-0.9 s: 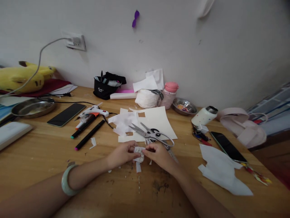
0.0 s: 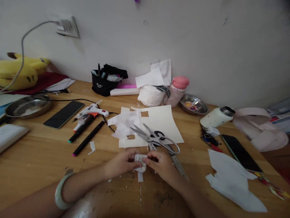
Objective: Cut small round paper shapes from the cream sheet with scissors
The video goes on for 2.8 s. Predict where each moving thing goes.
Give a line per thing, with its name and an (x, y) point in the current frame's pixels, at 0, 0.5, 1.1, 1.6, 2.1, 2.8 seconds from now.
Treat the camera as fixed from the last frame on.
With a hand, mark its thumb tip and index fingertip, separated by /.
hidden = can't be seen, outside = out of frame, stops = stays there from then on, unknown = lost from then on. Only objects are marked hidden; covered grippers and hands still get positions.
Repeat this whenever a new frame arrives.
paper cutout with drawn keypad: (140, 163) (140, 162) (138, 164) (133, 165) stops
left hand: (145, 166)/(141, 161) (141, 159)/(140, 158) (138, 161)/(140, 158) (129, 162)/(130, 163) (129, 162)/(130, 162) (129, 162)/(132, 156)
right hand: (145, 159)/(146, 163) (145, 158)/(147, 163) (142, 157)/(144, 161) (138, 157)/(140, 161) stops

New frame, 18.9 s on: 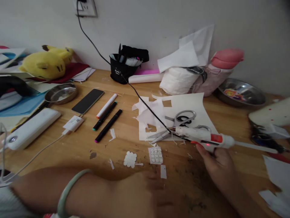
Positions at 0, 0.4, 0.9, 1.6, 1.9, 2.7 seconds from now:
paper cutout with drawn keypad: (155, 155) (157, 154) (159, 162) (157, 161) stops
white and orange hot glue gun: (204, 137) (200, 141) (199, 140) (196, 139) (194, 140) (190, 142)
left hand: (163, 217)/(165, 206) (149, 182)/(160, 161) (144, 183)/(160, 170) (144, 181)/(157, 164) stops
right hand: (198, 144)/(195, 140) (188, 147)/(195, 149) (188, 147)/(195, 145) (188, 148)/(196, 147) (187, 148)/(196, 148) (187, 150)/(193, 145)

